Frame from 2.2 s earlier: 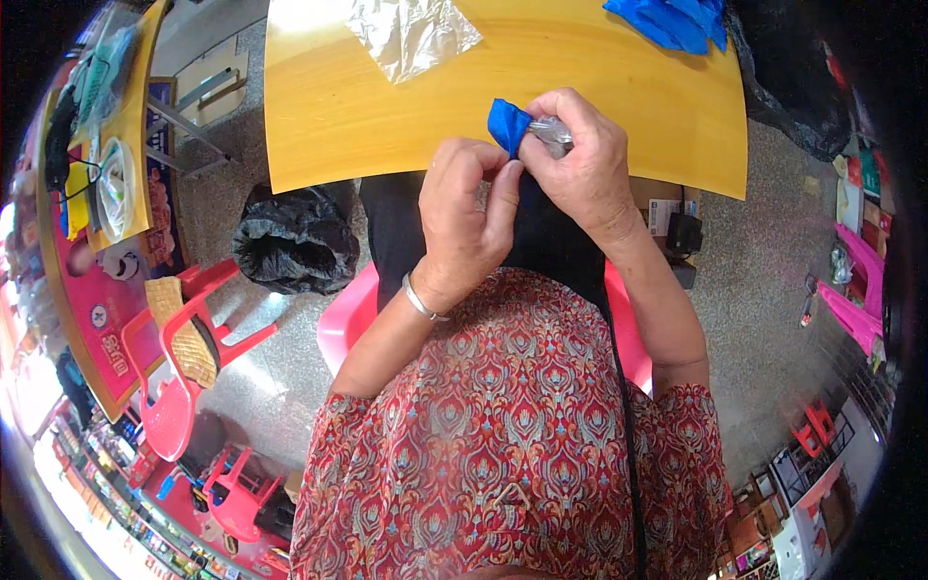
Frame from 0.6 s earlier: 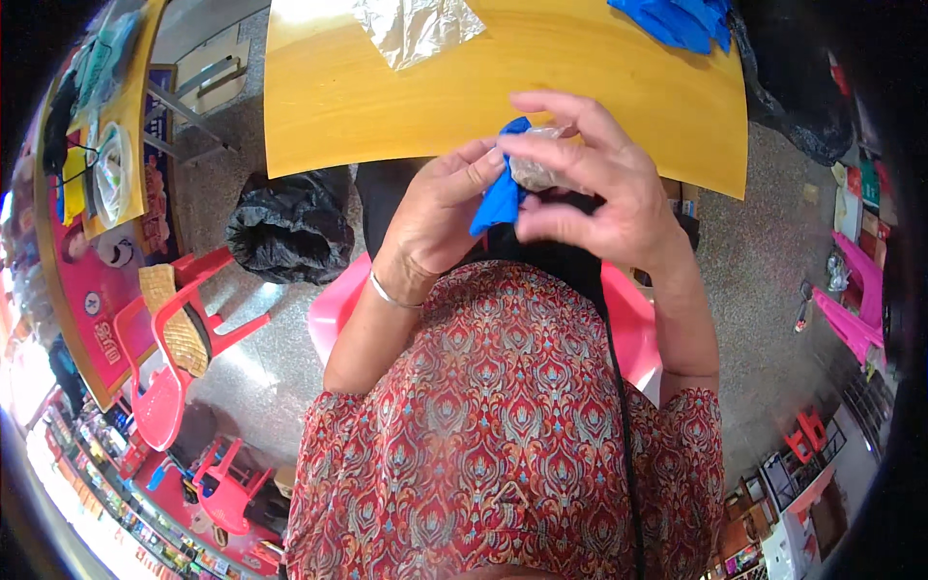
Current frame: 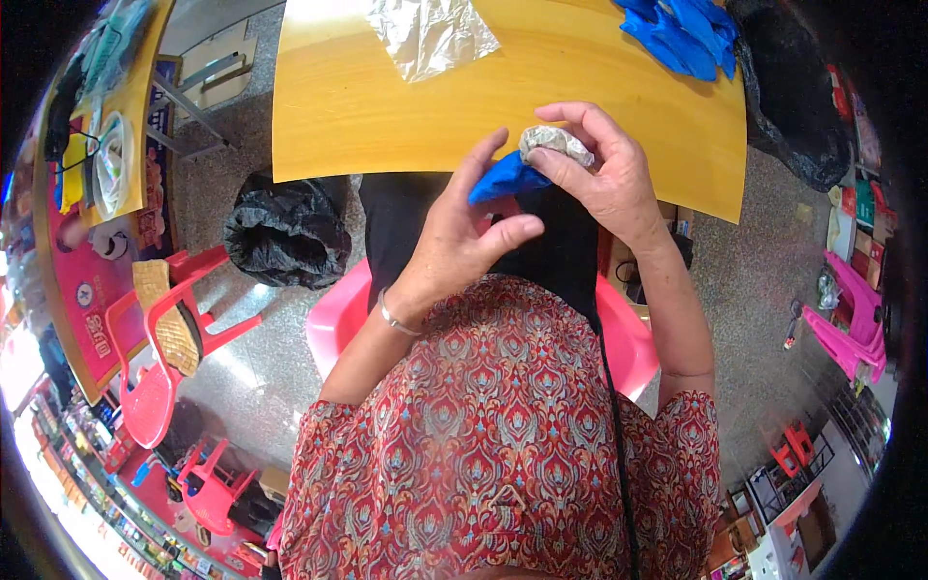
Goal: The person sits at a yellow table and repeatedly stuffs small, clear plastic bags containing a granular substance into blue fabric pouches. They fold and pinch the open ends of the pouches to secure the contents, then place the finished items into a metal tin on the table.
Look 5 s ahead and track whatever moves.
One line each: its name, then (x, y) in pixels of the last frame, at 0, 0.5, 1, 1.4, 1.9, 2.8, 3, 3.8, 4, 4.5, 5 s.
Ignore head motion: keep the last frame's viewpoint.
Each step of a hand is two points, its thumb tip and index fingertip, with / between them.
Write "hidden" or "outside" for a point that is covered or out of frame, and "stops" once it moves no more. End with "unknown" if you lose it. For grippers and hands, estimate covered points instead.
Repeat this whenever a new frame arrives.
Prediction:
blue fabric pouch: (509, 178) (468, 149) (470, 153) (486, 155) (481, 151) (499, 154) (492, 153) (508, 156) (506, 157) (505, 150) (525, 119)
small clear bag of granules: (554, 145) (526, 153) (523, 174) (540, 175) (514, 172) (549, 165) (544, 159) (539, 171) (538, 174) (542, 164) (533, 160)
left hand: (526, 203)/(512, 144) (435, 139)/(475, 110) (436, 134)/(478, 98) (449, 141)/(498, 97) (440, 133)/(489, 92) (525, 186)/(512, 137) (516, 175)/(509, 127) (520, 183)/(526, 136) (519, 190)/(528, 142) (512, 175)/(505, 131) (509, 151)/(496, 147)
right hand: (535, 158)/(543, 119) (522, 181)/(520, 145) (516, 203)/(516, 170) (512, 211)/(527, 163) (513, 209)/(513, 174) (533, 175)/(536, 137) (529, 180)/(531, 140) (536, 190)/(535, 167) (534, 189)/(538, 160) (526, 175)/(524, 135) (521, 132)/(532, 121)

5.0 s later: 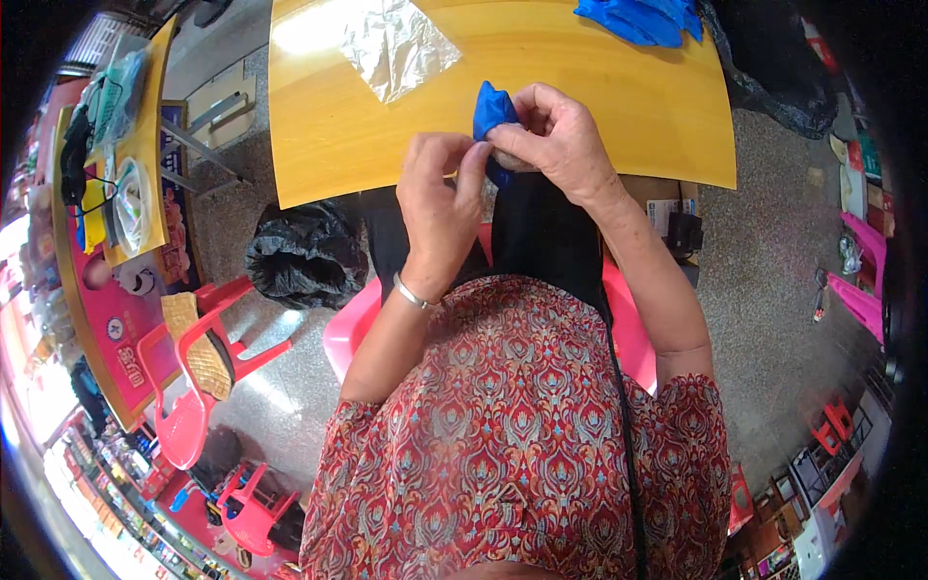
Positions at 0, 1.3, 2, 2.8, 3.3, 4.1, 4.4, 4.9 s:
blue fabric pouch: (493, 119) (493, 113) (500, 123) (457, 128) (451, 124) (458, 131) (447, 124) (477, 161)
small clear bag of granules: (509, 157) (512, 133) (528, 118) (479, 139) hidden hidden (472, 129) (503, 163)
left hand: (482, 152)/(470, 150) (488, 133)/(480, 131) (485, 123)/(489, 112) (443, 130)/(465, 111) (442, 142)/(448, 101) (486, 146)/(482, 114) (459, 141)/(481, 119) (456, 155)/(498, 148)
right hand: (491, 132)/(502, 120) (496, 121)/(497, 103) (505, 112)/(514, 100) (497, 162)/(481, 124) (486, 160)/(479, 128) (478, 206)/(475, 122) (499, 151)/(464, 111) (523, 207)/(500, 162)

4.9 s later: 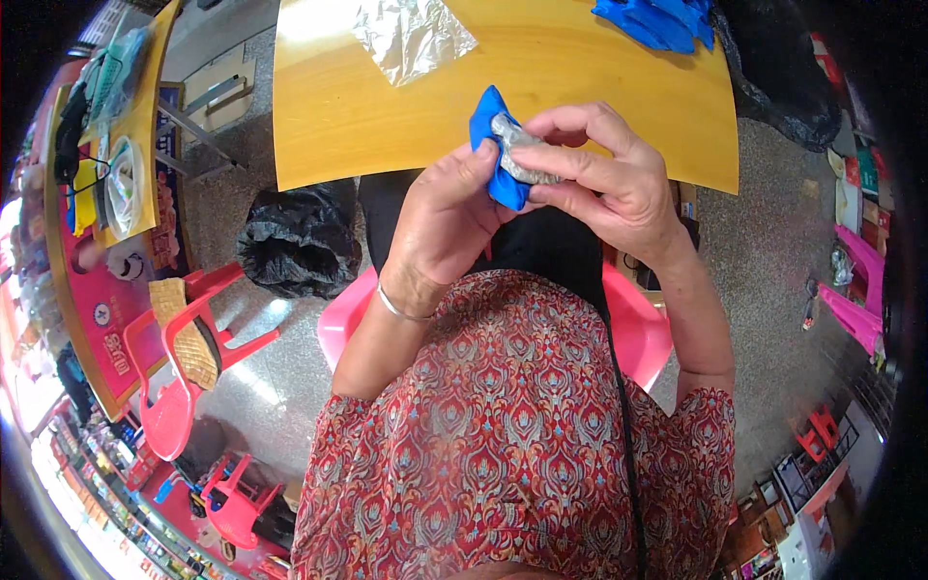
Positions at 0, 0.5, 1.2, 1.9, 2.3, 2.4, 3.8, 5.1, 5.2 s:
blue fabric pouch: (494, 148) (499, 166) (484, 151) (488, 178) (488, 156) (495, 148) (474, 158) (489, 131) (491, 119)
small clear bag of granules: (522, 152) (520, 166) (512, 164) (511, 174) (533, 145) (535, 133) (491, 182) (505, 134) (509, 131)
left hand: (472, 141)/(515, 137) (475, 161)/(524, 163) (466, 150)/(518, 146) (466, 147)/(518, 181) (433, 147)/(487, 154) (475, 163)/(486, 139) (430, 140)/(463, 117) (475, 130)/(451, 102) (482, 133)/(466, 121)
right hand: (538, 197)/(521, 151) (536, 202)/(526, 166) (519, 244)/(512, 158) (523, 199)/(507, 146) (525, 171)/(532, 140) (525, 163)/(530, 136) (503, 212)/(492, 165) (518, 138)/(503, 110) (519, 135)/(506, 108)

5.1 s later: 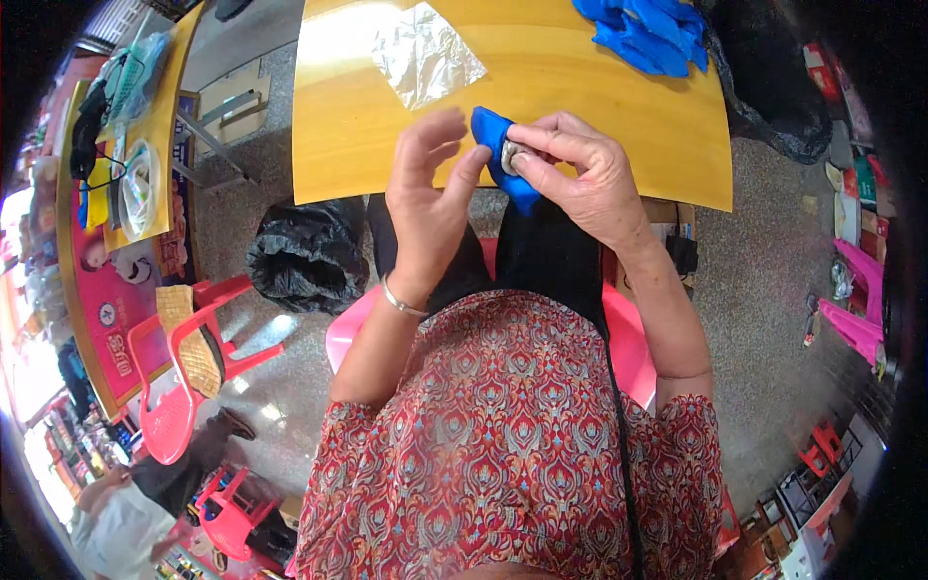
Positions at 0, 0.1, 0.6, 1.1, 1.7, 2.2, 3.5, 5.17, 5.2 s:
blue fabric pouch: (497, 154) (500, 143) (512, 135) (513, 146) (510, 151) (499, 151) (486, 199) (482, 220) (482, 220)
small clear bag of granules: (512, 157) (516, 155) (521, 146) (526, 139) hidden hidden (484, 179) hidden hidden
left hand: (484, 152)/(463, 126) (491, 156)/(476, 144) (505, 147)/(497, 149) (516, 165)/(509, 159) (486, 127)/(504, 114) (478, 139)/(496, 124) (412, 184)/(420, 163) (437, 216)/(462, 142) (436, 216)/(462, 142)
right hand: (524, 161)/(511, 134) (525, 158)/(513, 132) (522, 149)/(524, 132) (521, 144)/(529, 128) (520, 138)/(523, 126) (508, 146)/(517, 121) (543, 221)/(553, 215) (494, 258)/(515, 214) (493, 262)/(511, 216)

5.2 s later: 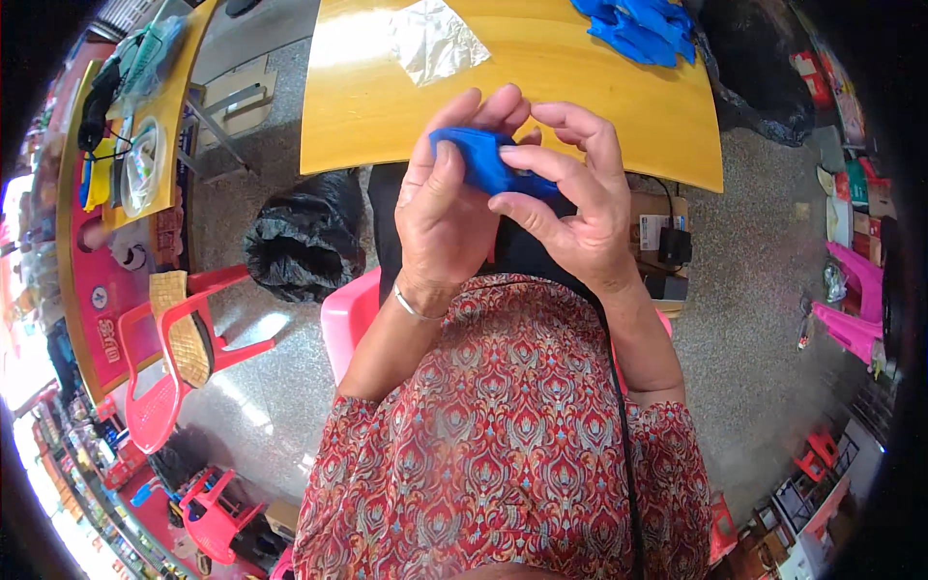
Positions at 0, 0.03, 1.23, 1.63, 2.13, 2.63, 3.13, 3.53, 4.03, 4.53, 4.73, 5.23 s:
blue fabric pouch: (487, 161) (487, 161) (491, 164) (515, 170) (516, 180) (532, 166) (534, 173) (525, 161) (517, 160) (576, 127) (582, 127) (532, 139)
small clear bag of granules: hidden hidden (503, 147) (513, 156) (511, 173) hidden hidden hidden hidden hidden hidden hidden
left hand: (446, 151)/(469, 94) (445, 150)/(469, 93) (449, 155)/(458, 136) (478, 156)/(485, 143) (514, 178)/(511, 159) (514, 183)/(515, 158) (517, 196)/(502, 180) (508, 172)/(488, 136) (491, 154)/(497, 141) (436, 165)/(442, 152) (445, 167)/(452, 159) (524, 156)/(531, 142)
right hand: (498, 202)/(517, 157) (497, 207)/(513, 160) (535, 171)/(540, 153) (547, 173)/(558, 146) (540, 177)/(548, 161) (560, 151)/(568, 137) (556, 155)/(563, 143) (545, 145)/(548, 124) (534, 151)/(533, 141) (593, 116)/(595, 116) (604, 111)/(602, 110) (566, 126)/(562, 123)

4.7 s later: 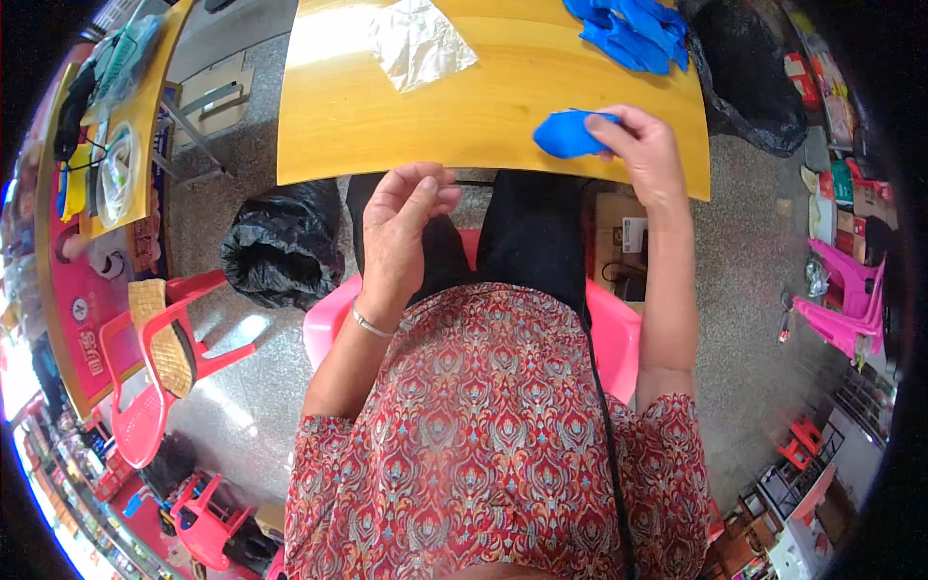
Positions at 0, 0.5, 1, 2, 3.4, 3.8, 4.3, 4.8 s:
blue fabric pouch: (571, 135) (521, 150) (516, 205) (584, 130) (540, 153) (558, 191) (528, 191) (519, 164)
small clear bag of granules: hidden hidden hidden (599, 147) (546, 144) (560, 180) hidden hidden
left hand: (429, 178)/(436, 168) (513, 169)/(519, 152) (511, 193)/(512, 172) (474, 176)/(465, 157) (518, 163)/(514, 141) (527, 167)/(525, 155) (499, 168)/(500, 154) (503, 180)/(502, 131)
right hand: (595, 120)/(593, 118) (557, 138)/(552, 133) (516, 171)/(507, 142) (600, 115)/(601, 112) (580, 139)/(585, 132) (568, 151)/(574, 134) (531, 226)/(544, 187) (540, 192)/(548, 171)

